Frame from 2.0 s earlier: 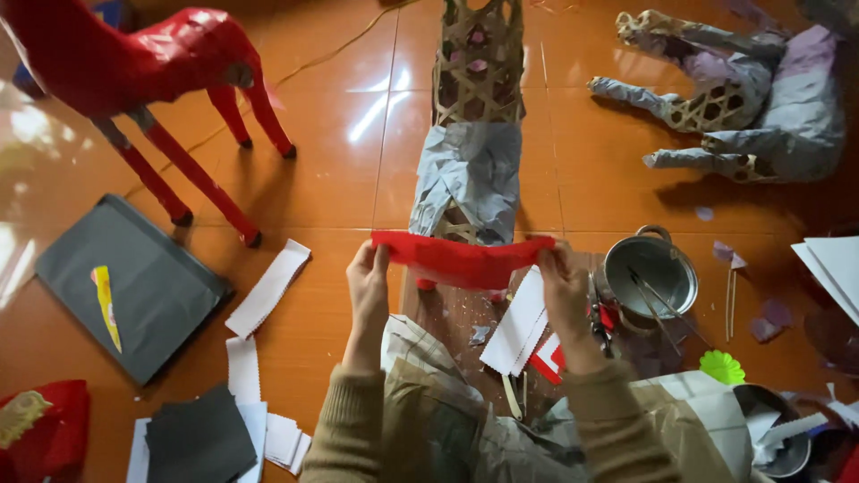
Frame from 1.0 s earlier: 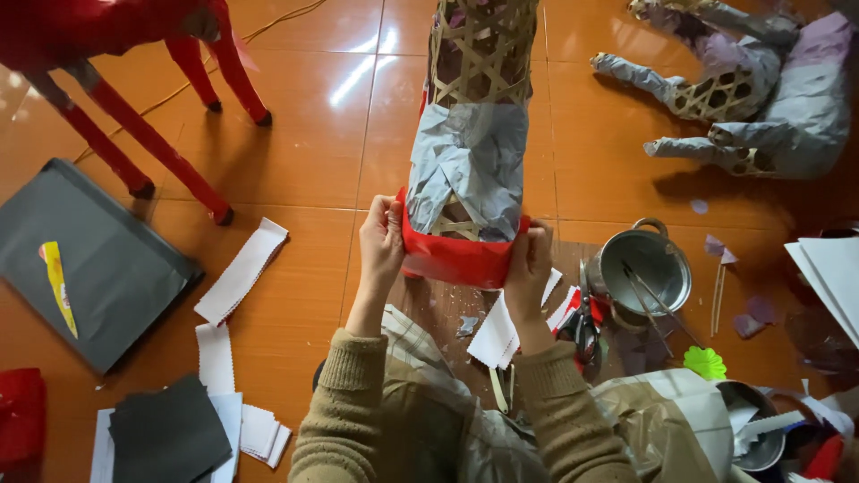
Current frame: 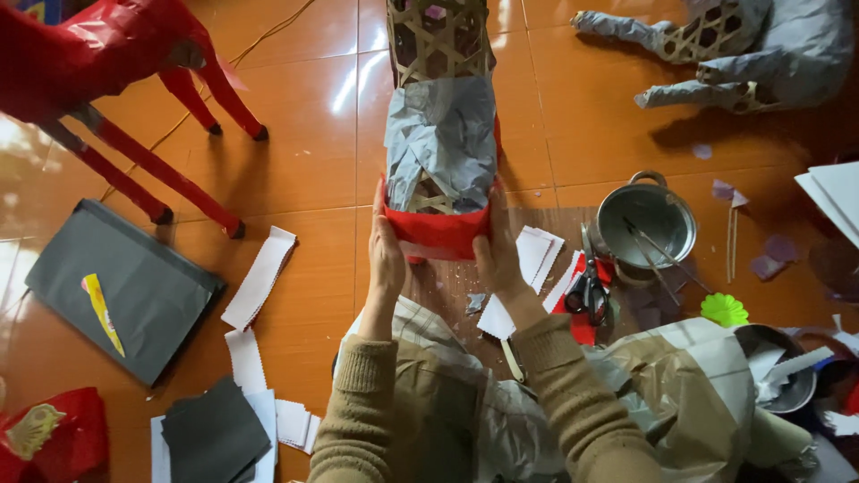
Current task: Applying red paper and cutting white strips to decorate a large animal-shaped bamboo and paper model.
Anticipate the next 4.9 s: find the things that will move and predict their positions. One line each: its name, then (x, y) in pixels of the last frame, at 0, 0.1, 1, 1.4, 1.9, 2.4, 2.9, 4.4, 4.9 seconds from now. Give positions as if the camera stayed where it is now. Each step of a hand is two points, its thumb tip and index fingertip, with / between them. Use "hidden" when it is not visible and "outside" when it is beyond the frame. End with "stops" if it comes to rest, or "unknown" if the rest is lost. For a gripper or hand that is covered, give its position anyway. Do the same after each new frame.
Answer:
red paper strip with zigzag edge: (436, 232) (437, 232) (449, 249) stops
red paper strip with zigzag edge: (523, 268) (523, 268) (523, 268) (535, 282) (530, 279) (517, 283) (521, 273) (529, 279) (498, 327)
thin glue brush: (654, 264) (654, 264) (651, 233) (617, 250) (581, 258) (535, 295) (527, 378) (644, 246) (650, 288)
left hand: (375, 215)/(377, 181) (380, 213)/(384, 181) (484, 296)/(483, 290) (507, 319)/(487, 302) (492, 307)/(490, 307) (506, 323)/(511, 330) (506, 313)/(518, 314) (505, 306)/(519, 310) (502, 325)/(494, 300)
right hand: (478, 235)/(495, 188) (484, 227)/(497, 181) (644, 264)/(644, 257) (613, 287)/(619, 273) (595, 294)/(585, 285) (556, 327)/(552, 306) (557, 409)/(547, 382) (633, 273)/(631, 263) (514, 323)/(513, 314)

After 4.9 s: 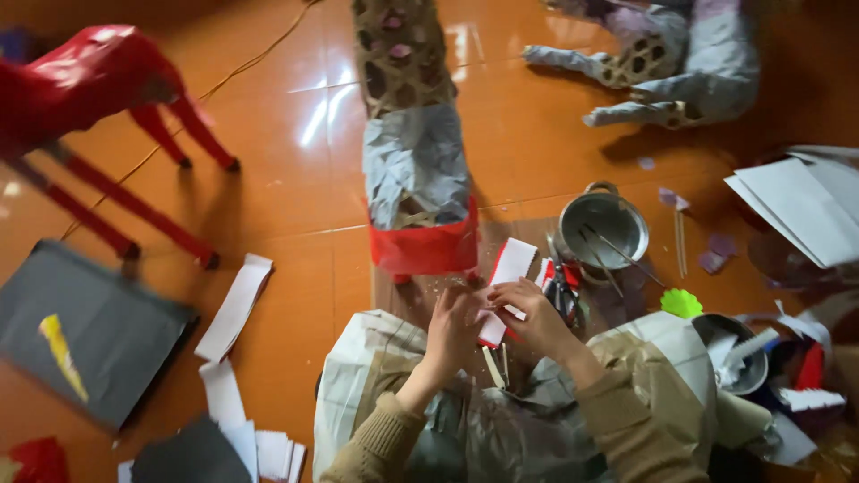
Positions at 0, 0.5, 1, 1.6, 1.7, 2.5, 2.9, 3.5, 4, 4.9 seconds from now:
red paper strip with zigzag edge: (486, 302) (416, 265) (419, 231) (441, 238) (444, 238) (446, 229) (448, 233) (441, 246) (436, 236) (420, 240)
left hand: (486, 316)/(477, 293) (337, 275)/(339, 273) (323, 234)/(340, 247) (354, 225)/(369, 233) (358, 219)/(375, 224) (361, 225)/(380, 231) (378, 222)/(389, 228) (379, 232)/(379, 223) (372, 236)/(379, 210) (418, 273)/(411, 258)
right hand: (497, 314)/(495, 305) (504, 257)/(505, 250) (517, 226)/(524, 255) (518, 223)/(512, 242) (519, 222)/(509, 237) (518, 214)/(511, 223) (510, 218)/(501, 226) (499, 228)/(498, 206) (489, 242)/(484, 214) (470, 280)/(488, 241)

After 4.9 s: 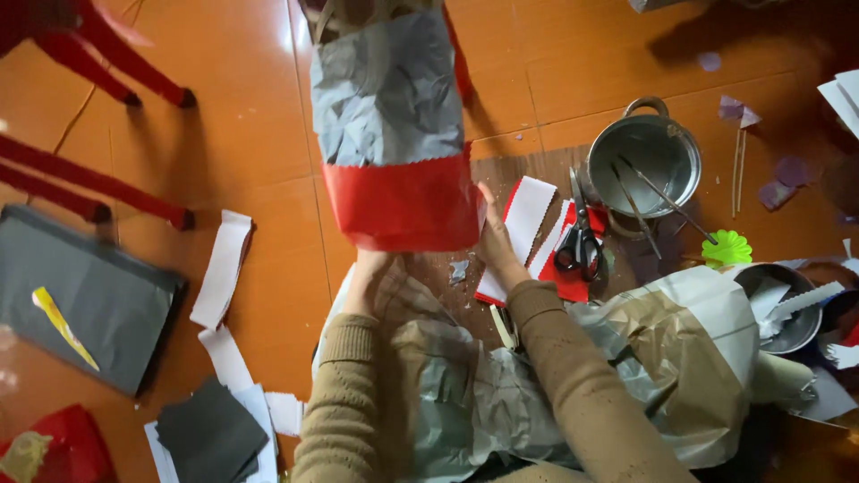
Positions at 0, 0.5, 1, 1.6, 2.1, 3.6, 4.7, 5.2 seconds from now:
red paper strip with zigzag edge: (521, 231) (521, 231) (521, 231) (521, 231) (521, 231) (490, 248) (490, 238) (482, 245)
thin glue brush: (636, 211) (636, 211) (636, 211) (636, 211) (636, 211) (557, 208) (507, 347) (487, 218)
left hand: (401, 222)/(396, 203) (433, 228)/(425, 206) (467, 281)/(469, 262) (450, 225)/(444, 204) (484, 325)/(483, 307) (469, 277)/(468, 274) (476, 273)/(489, 270) (471, 278)/(486, 275)
right hand: (459, 228)/(479, 184) (463, 240)/(472, 203) (461, 228)/(469, 195) (458, 227)/(459, 209) (457, 218)/(467, 194) (574, 259)/(562, 254) (530, 388)/(522, 355) (502, 252)/(501, 237)

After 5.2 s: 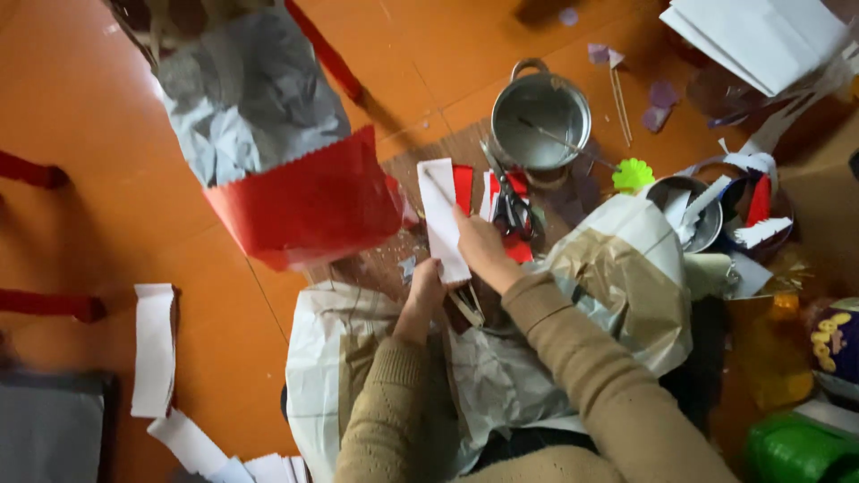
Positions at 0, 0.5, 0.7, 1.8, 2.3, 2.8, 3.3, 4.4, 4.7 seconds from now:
red paper strip with zigzag edge: (442, 220) (442, 219) (447, 223) (306, 366) (180, 318) (233, 279) (234, 277) (201, 273) (204, 269)
thin glue brush: (442, 192) (458, 192) (464, 181) (537, 218) stops
left hand: (440, 256)/(453, 249) (440, 257)/(451, 249) (443, 259)/(454, 252) (274, 339)/(265, 333) (114, 263)/(152, 272) (179, 231)/(215, 252) (206, 228)/(231, 243) (211, 251)/(213, 211) (209, 255)/(213, 215)
right hand: (465, 221)/(460, 206) (480, 223)/(474, 205) (487, 214)/(481, 198) (421, 265)/(411, 259) (363, 158)/(369, 192) (365, 173)/(371, 194) (353, 183)/(363, 199) (344, 209)/(335, 169) (346, 214)/(318, 213)

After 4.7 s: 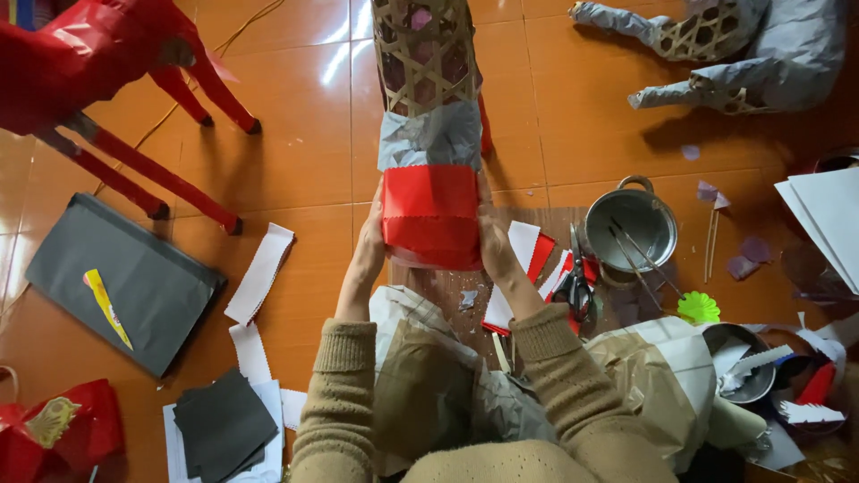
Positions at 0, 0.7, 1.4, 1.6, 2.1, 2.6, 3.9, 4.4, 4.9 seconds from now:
red paper strip with zigzag edge: (429, 192) (423, 217) stops
red paper strip with zigzag edge: (517, 262) (517, 262) (521, 285) (515, 284) (510, 284) (514, 285) (524, 296) (504, 301) (480, 296)
thin glue brush: (635, 266) (626, 248) (607, 287) (560, 267) (524, 314) (548, 381) (551, 271) (623, 294) (623, 294)
left hand: (377, 201)/(387, 176) (459, 311)/(461, 305) (500, 324)/(488, 316) (501, 322)/(489, 318) (501, 327)/(514, 322) (496, 323)/(506, 322) (506, 324)/(521, 322) (494, 320)/(508, 322) (452, 273)/(452, 269)
right hand: (486, 213)/(456, 208) (624, 271)/(622, 263) (603, 305)/(591, 302) (583, 311)/(575, 302) (560, 352)/(549, 333) (574, 414)/(563, 400) (565, 296)/(560, 293) (527, 327)/(513, 316) (537, 285)/(528, 276)

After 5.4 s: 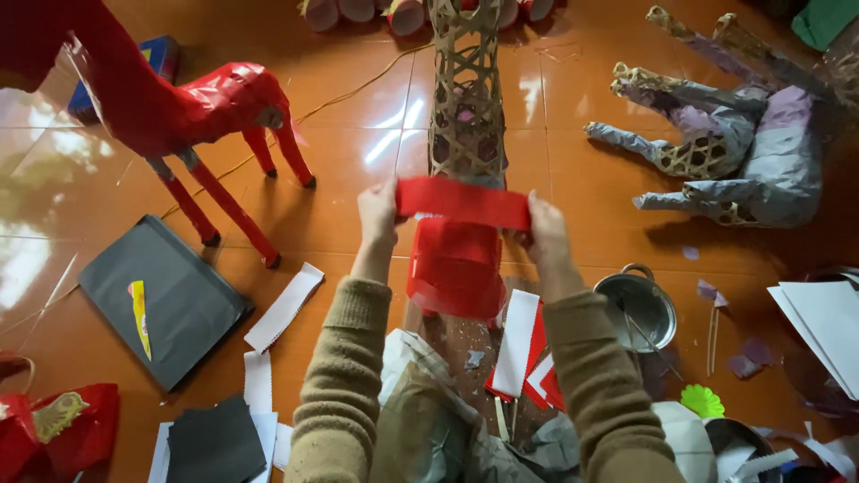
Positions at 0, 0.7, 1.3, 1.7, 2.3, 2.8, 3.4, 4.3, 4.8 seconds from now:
red paper strip with zigzag edge: (463, 203) (461, 226) (460, 230) (456, 225) (470, 237) (474, 243) stops
left hand: (393, 175)/(403, 186) (418, 211)/(416, 225) (419, 225)/(423, 228) (405, 228)/(406, 219) (426, 240)/(436, 224) (437, 253)/(450, 237) (443, 238)/(456, 226) (394, 330)/(406, 344) (469, 355)/(478, 360)
right hand: (535, 192)/(522, 205) (511, 220)/(506, 229) (508, 225)/(478, 224) (505, 228)/(486, 223) (505, 255)/(483, 251) (513, 277)/(507, 257) (522, 265)/(518, 252) (521, 350)/(522, 338) (720, 453)/(733, 441)

